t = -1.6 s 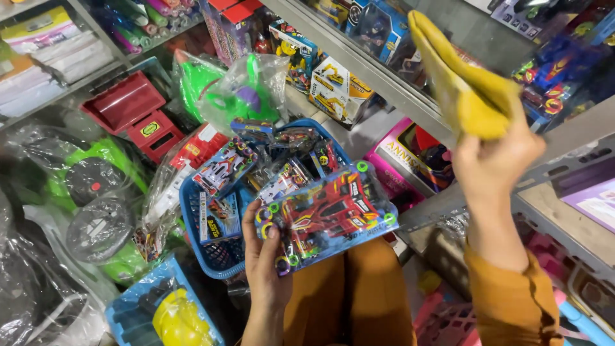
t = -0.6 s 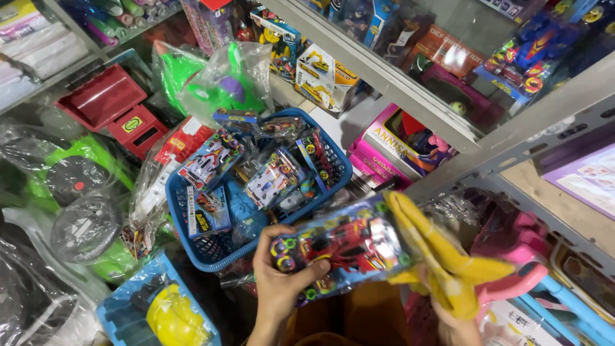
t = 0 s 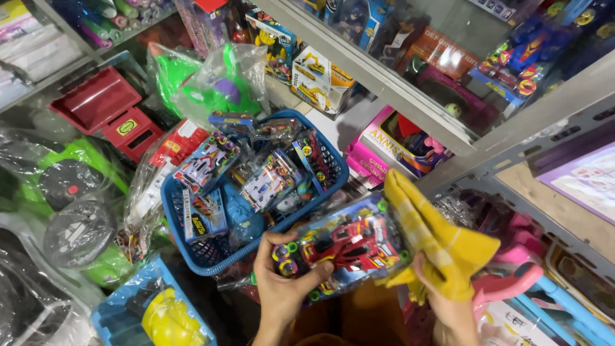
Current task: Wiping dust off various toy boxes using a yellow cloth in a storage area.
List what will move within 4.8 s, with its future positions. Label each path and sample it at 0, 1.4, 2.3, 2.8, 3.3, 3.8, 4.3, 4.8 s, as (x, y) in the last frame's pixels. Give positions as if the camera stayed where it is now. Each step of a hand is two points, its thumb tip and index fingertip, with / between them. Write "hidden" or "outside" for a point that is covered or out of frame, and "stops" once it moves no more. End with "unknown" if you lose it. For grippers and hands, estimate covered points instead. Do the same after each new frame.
yellow plaid cloth: (437, 240) (464, 282) (454, 238) (392, 289) (454, 262) (374, 280) (397, 249) (362, 288)
packaged red toy race car: (341, 250) (350, 256) (371, 269) (353, 269) (360, 265) (354, 249) (343, 253) (355, 236)
left hand: (330, 267)/(296, 244) (335, 268)/(301, 241) (348, 282)/(338, 229) (336, 265)/(335, 209) (333, 254)/(346, 205) (327, 245)/(340, 199) (327, 239)/(343, 197) (332, 246)/(353, 208)
right hand: (426, 268)/(430, 255) (438, 289)/(450, 276) (423, 261)/(438, 244) (401, 307)/(392, 299) (429, 266)/(436, 232) (387, 299)/(386, 283) (388, 291)/(370, 274) (371, 339)/(350, 328)

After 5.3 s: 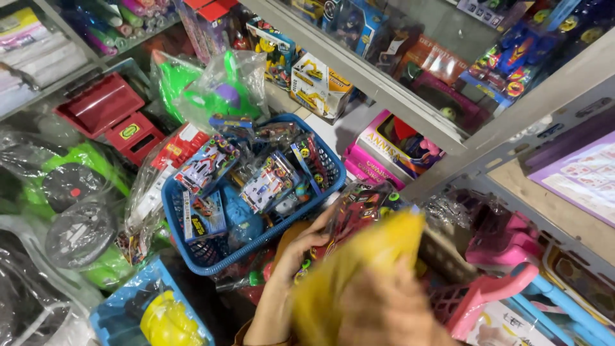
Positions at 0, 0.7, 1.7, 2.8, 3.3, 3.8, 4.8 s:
yellow plaid cloth: (354, 274) (343, 296) (357, 288) (360, 289) (374, 273) (381, 266) (437, 205)
packaged red toy race car: (354, 226) (353, 238) (362, 236) (358, 234) (363, 217) (348, 252) (317, 216)
left hand: (325, 241)/(344, 205) (320, 245)/(345, 208) (335, 239)/(353, 199) (331, 231)/(343, 199) (331, 239)/(344, 202) (330, 238)/(342, 199) (257, 209)/(323, 187)
right hand: (374, 316)/(370, 296) (376, 282)/(384, 250) (424, 279)/(412, 293) (382, 331)/(367, 324) (387, 308)/(380, 287) (396, 302)/(380, 288) (458, 240)/(467, 193)

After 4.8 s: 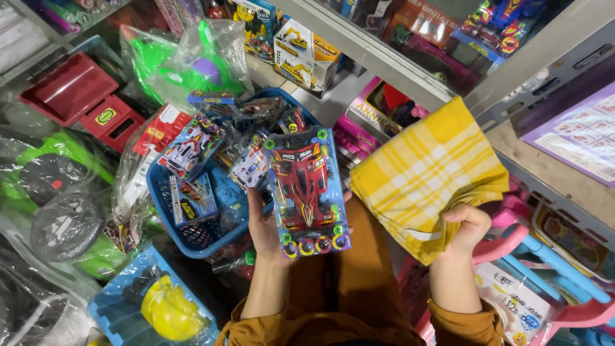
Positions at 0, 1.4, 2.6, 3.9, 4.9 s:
yellow plaid cloth: (430, 178) (350, 265) (380, 261) (358, 256) (363, 275)
packaged red toy race car: (307, 194) (310, 186) (334, 230) (345, 197) (342, 228)
left hand: (245, 190)/(313, 164) (273, 198)/(303, 181) (294, 209)/(329, 204) (317, 237)/(353, 227) (300, 219)/(339, 220)
right hand: (452, 211)/(460, 164) (359, 280)/(346, 261) (405, 273)/(383, 252) (361, 319)/(330, 279) (375, 316)/(363, 303)

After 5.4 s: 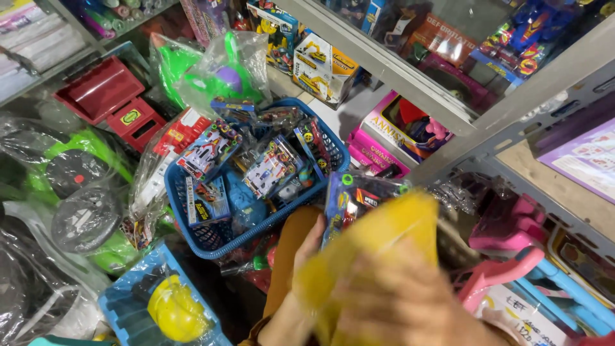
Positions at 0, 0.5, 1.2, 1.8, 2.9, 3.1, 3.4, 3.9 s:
yellow plaid cloth: (370, 264) (374, 260) (373, 269) (388, 237) (384, 227) (424, 211) (425, 236) (353, 274)
packaged red toy race car: (354, 207) (349, 202) (342, 231) (340, 267) (355, 302) (364, 273) (354, 272) (373, 200)
left hand: (317, 217)/(368, 217) (321, 229)/(371, 232) (304, 216)/(344, 215) (313, 220)/(356, 216) (340, 255)/(370, 247) (323, 247)/(363, 247) (330, 246)/(361, 246) (331, 230)/(362, 219)
right hand: (393, 310)/(368, 285) (375, 324)/(344, 294) (389, 329)/(368, 307) (395, 306)/(374, 281) (375, 283)/(370, 233) (433, 234)/(430, 215) (459, 315)/(437, 288) (365, 325)/(344, 308)

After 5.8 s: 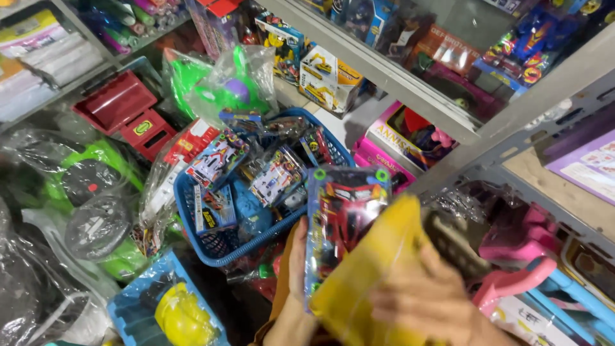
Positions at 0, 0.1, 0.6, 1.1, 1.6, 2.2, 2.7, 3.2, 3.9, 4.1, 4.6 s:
yellow plaid cloth: (377, 274) (386, 265) (357, 272) (349, 288) (479, 218) (415, 250) (370, 270) (349, 276) (395, 198) (373, 254) (360, 265)
packaged red toy race car: (344, 231) (341, 239) (345, 206) (361, 219) (374, 271) (346, 236) (340, 209) (356, 199) (373, 285) (365, 262) (344, 204)
left hand: (306, 216)/(341, 210) (302, 214)/(339, 204) (310, 222)/(366, 214) (316, 234)/(364, 229) (336, 237)/(375, 238) (305, 208)/(355, 199) (303, 201)/(343, 190) (319, 224)/(365, 218) (353, 248)/(386, 242) (378, 283)/(377, 292) (311, 218)/(365, 213)
right hand: (397, 324)/(381, 305) (401, 316)/(387, 292) (365, 339)/(331, 318) (371, 334)/(338, 305) (440, 233)/(432, 211) (395, 274)/(394, 233) (381, 319)/(360, 306) (356, 328)/(315, 310) (379, 272)/(355, 221) (373, 305)/(342, 262) (384, 326)/(354, 283)

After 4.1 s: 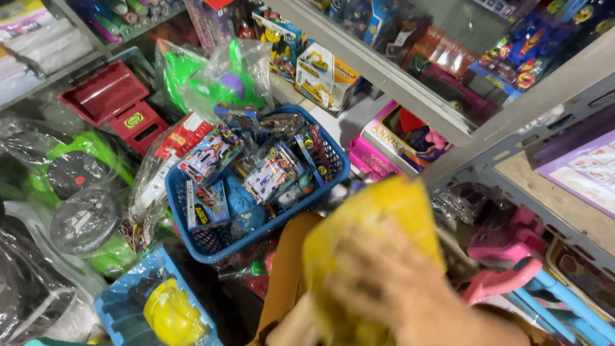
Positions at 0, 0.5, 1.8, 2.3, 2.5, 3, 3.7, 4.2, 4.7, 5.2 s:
yellow plaid cloth: (373, 255) (360, 266) (369, 254) (412, 223) (385, 242) (372, 263) (349, 266) (436, 222) (378, 261) (397, 223)
packaged red toy race car: (363, 262) (343, 204) (342, 190) (358, 245) (341, 229) (337, 215) (350, 193) (362, 274) (351, 201) (357, 314)
left hand: (377, 284)/(378, 293) (309, 218)/(364, 213) (323, 219)/(366, 213) (317, 210)/(356, 204) (304, 204)/(352, 194) (298, 199)/(338, 185) (315, 233)/(351, 230) (324, 237)/(356, 239) (330, 228)/(371, 222) (345, 240)/(373, 231)
right hand: (373, 306)/(342, 263) (385, 328)/(355, 284) (378, 321)/(344, 285) (412, 244)/(400, 230) (387, 265)/(386, 231) (368, 306)/(353, 285) (351, 330)/(326, 274) (431, 258)/(396, 214) (379, 329)/(347, 290) (374, 287)/(353, 229)

